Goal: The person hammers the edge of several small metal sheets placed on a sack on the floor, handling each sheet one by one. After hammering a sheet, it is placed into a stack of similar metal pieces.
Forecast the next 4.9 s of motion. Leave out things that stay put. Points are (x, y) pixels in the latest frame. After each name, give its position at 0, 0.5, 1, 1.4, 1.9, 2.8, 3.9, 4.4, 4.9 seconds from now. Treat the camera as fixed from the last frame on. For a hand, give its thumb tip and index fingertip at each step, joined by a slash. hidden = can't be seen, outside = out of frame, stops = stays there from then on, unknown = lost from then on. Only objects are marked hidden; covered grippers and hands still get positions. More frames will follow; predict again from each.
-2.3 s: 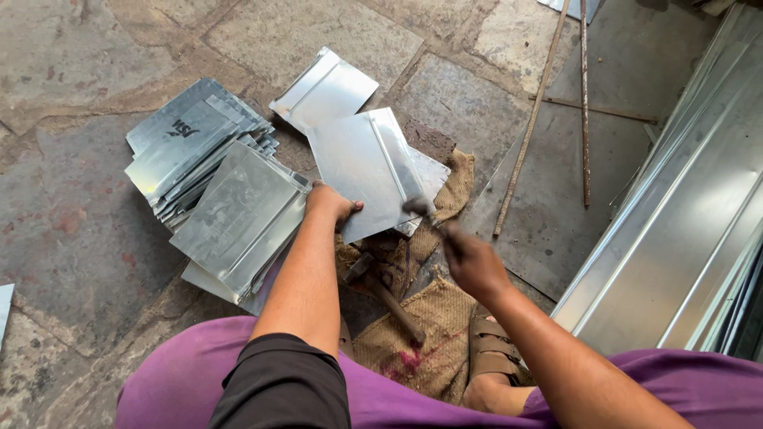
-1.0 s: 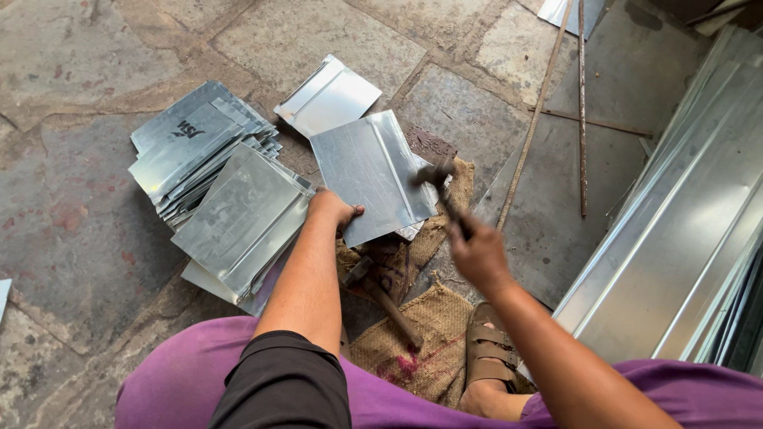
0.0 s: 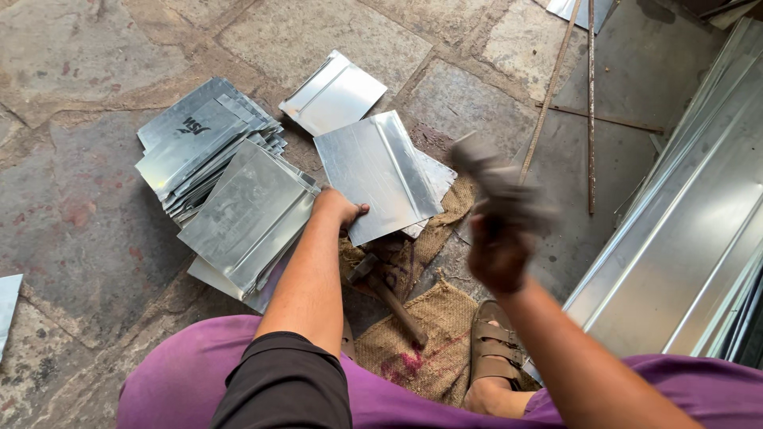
ball-peen hammer: (501, 197) (550, 131) (500, 114) (436, 195) (429, 205) (492, 105) (439, 161) (422, 195) (426, 201)
small ridged metal sheet: (378, 178) (379, 179) (376, 181) (377, 183) (375, 183) (380, 190) (382, 199) stops
left hand: (368, 207)/(318, 188) (368, 207)/(322, 190) (366, 211)/(328, 197) (365, 212)/(324, 191) (364, 215)/(327, 197) (366, 219)/(330, 200) (368, 228)/(333, 206) (366, 235)/(337, 215) (369, 235)/(342, 219)
right hand: (473, 215)/(475, 196) (509, 190)/(518, 163) (492, 177)/(501, 149) (446, 217)/(443, 202) (445, 223)/(442, 213) (485, 175)/(494, 143) (453, 199)/(456, 174) (439, 217)/(440, 202) (445, 212)/(443, 194)

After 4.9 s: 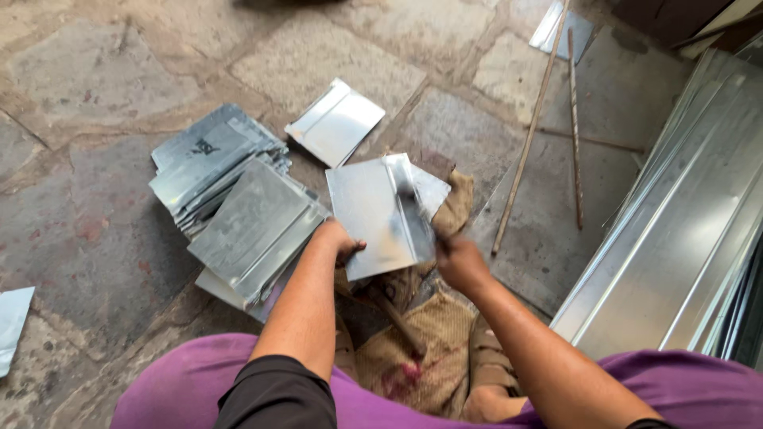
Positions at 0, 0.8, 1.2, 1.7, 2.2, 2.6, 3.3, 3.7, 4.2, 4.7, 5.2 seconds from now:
ball-peen hammer: (422, 213) (430, 183) (426, 214) (503, 177) (505, 113) (451, 185) (432, 165) (429, 207) (506, 166) (512, 102) (437, 149)
small ridged metal sheet: (380, 217) (384, 225) (383, 225) (385, 231) (388, 231) (389, 232) (385, 238) (387, 235) (387, 243) stops
left hand: (367, 251)/(341, 235) (368, 255)/(347, 251) (368, 258)/(340, 244) (368, 260)/(334, 238) (370, 262)/(348, 250) (369, 262)/(343, 243) (364, 268)/(344, 258) (367, 270)/(348, 260) (366, 272)/(339, 247) (365, 271)/(343, 247) (363, 275)/(341, 261)
right hand: (440, 224)/(438, 207) (446, 216)/(448, 195) (439, 235)/(437, 221) (471, 209)/(474, 188) (504, 185)/(500, 156) (459, 216)/(455, 210) (448, 200)/(447, 189) (442, 225)/(440, 214) (476, 202)/(475, 183) (496, 174)/(498, 153) (454, 190)/(450, 186)

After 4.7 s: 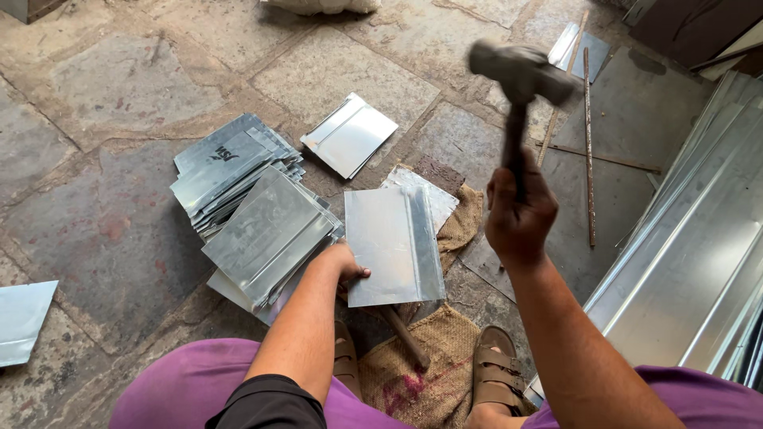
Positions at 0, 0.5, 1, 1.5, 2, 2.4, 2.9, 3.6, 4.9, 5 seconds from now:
ball-peen hammer: (517, 107) (444, 153) (429, 206) (427, 195) (453, 198) (478, 197) (603, 136) (439, 229) (440, 226) (454, 191)
small ridged metal sheet: (393, 245) (391, 248) (389, 251) (389, 246) (385, 235) (392, 161) (377, 212) (376, 201) (379, 197) (381, 197)
left hand: (372, 274)/(350, 249) (369, 278)/(348, 263) (367, 277)/(342, 251) (367, 276)/(347, 259) (360, 234)/(356, 235) (364, 184)/(368, 173) (333, 206)/(324, 201) (366, 212)/(323, 207) (371, 218)/(324, 198) (371, 218)/(326, 199)
right hand: (500, 179)/(503, 158) (460, 194)/(456, 190) (442, 228)/(444, 221) (435, 225)/(437, 212) (457, 226)/(461, 221) (477, 211)/(478, 213) (534, 171)/(539, 172) (463, 244)/(464, 243) (453, 264)/(452, 259) (460, 235)/(461, 233)

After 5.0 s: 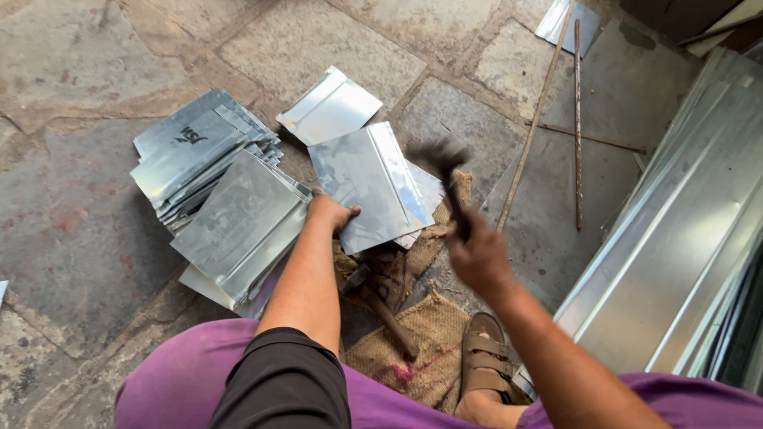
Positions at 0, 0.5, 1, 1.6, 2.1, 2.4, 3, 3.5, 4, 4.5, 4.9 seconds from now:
ball-peen hammer: (449, 185) (422, 229) (463, 216) (467, 217) (590, 235) (422, 205) (433, 198) (424, 225) (540, 224) (579, 154) (453, 182)
small ridged metal sheet: (370, 187) (369, 190) (377, 191) (379, 193) (378, 197) (377, 197) (380, 200) (379, 202) (380, 207) stops
left hand: (359, 210)/(310, 190) (359, 210)/(314, 190) (361, 212)/(319, 187) (362, 214)/(321, 192) (361, 217)/(322, 197) (359, 217)/(323, 198) (360, 220)/(324, 199) (359, 223)/(322, 197) (359, 228)/(326, 203) stops
right hand: (455, 231)/(456, 230) (440, 258)/(436, 245) (457, 241)/(458, 240) (459, 241)/(452, 232) (493, 216)/(501, 216) (440, 241)/(442, 236) (447, 246)/(445, 238) (448, 247)/(446, 235) (475, 218)/(478, 220) (499, 191)/(504, 197) (459, 226)/(459, 222)

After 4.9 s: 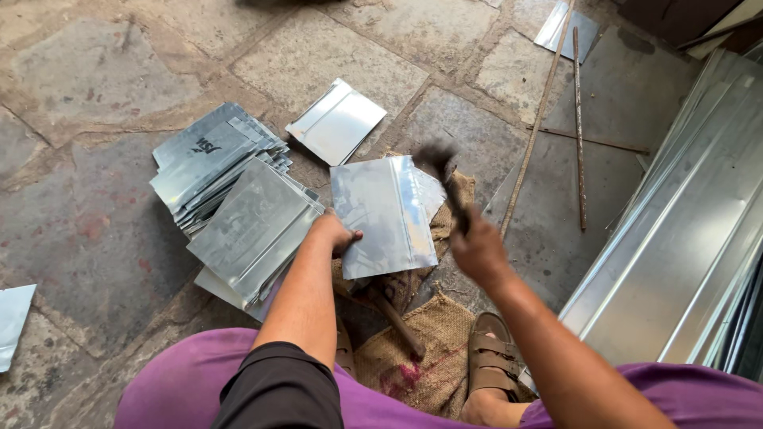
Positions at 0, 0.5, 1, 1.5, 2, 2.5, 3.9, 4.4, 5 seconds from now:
ball-peen hammer: (449, 185) (424, 220) (483, 207) (587, 186) (488, 134) (447, 177) (498, 144) (461, 146) (456, 140)
small ridged metal sheet: (383, 217) (383, 218) (383, 222) (383, 224) (383, 227) (382, 229) (381, 236) (380, 238) (381, 244)
left hand: (362, 236)/(332, 215) (363, 238)/(336, 219) (364, 240)/(333, 221) (363, 244)/(345, 237) (362, 247)/(343, 239) (362, 249)/(344, 247) (360, 259)/(338, 257) (358, 261)/(341, 260) (356, 266)/(338, 264)
right hand: (457, 227)/(457, 224) (447, 247)/(448, 239) (459, 223)/(459, 224) (485, 198)/(491, 198) (473, 189)/(476, 192) (454, 220)/(456, 215) (467, 189)/(470, 191) (461, 198)/(463, 194) (455, 193)/(457, 194)

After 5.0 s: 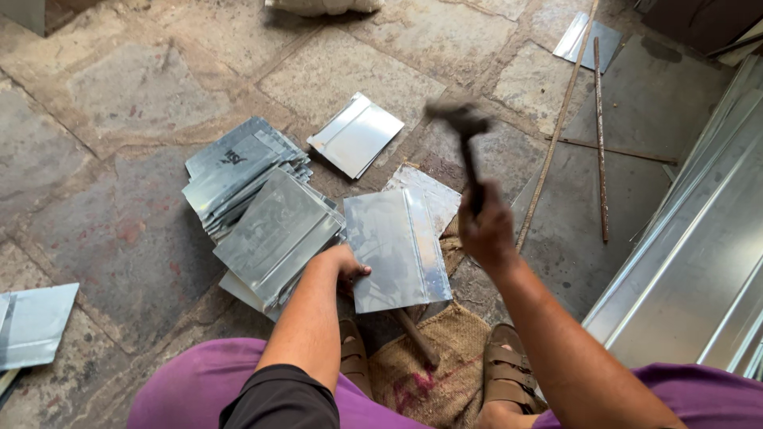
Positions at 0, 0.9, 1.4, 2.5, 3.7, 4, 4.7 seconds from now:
ball-peen hammer: (466, 147) (444, 189) (427, 200) (445, 215) (441, 221) stops
small ridged metal sheet: (397, 250) (395, 249) (387, 250) outside outside stops
small ridged metal sheet: (278, 237) (278, 237) (278, 237) (278, 237) (278, 237) (266, 221) (239, 181)
left hand: (371, 272)/(354, 269) (371, 272)/(349, 265) (363, 269)/(353, 256) (90, 185)/(112, 183) (324, 233)/(325, 220) (333, 228)/(335, 228) (283, 149)/(277, 153)
right hand: (466, 199)/(468, 200) (451, 222)/(456, 211) (446, 236)/(452, 217) (423, 222)/(452, 187) (451, 225)/(464, 205) (448, 221)/(455, 203) (434, 199)/(439, 185)

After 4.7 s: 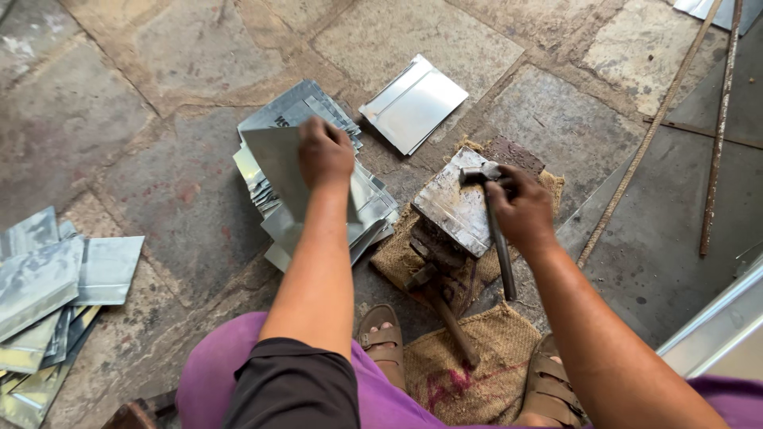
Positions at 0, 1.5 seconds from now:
ball-peen hammer: (494, 214) (527, 281)
small ridged metal sheet: (284, 169) (527, 208)
left hand: (333, 125)/(327, 129) (452, 151)/(438, 168)
right hand: (490, 185)/(497, 168) (561, 164)/(542, 163)

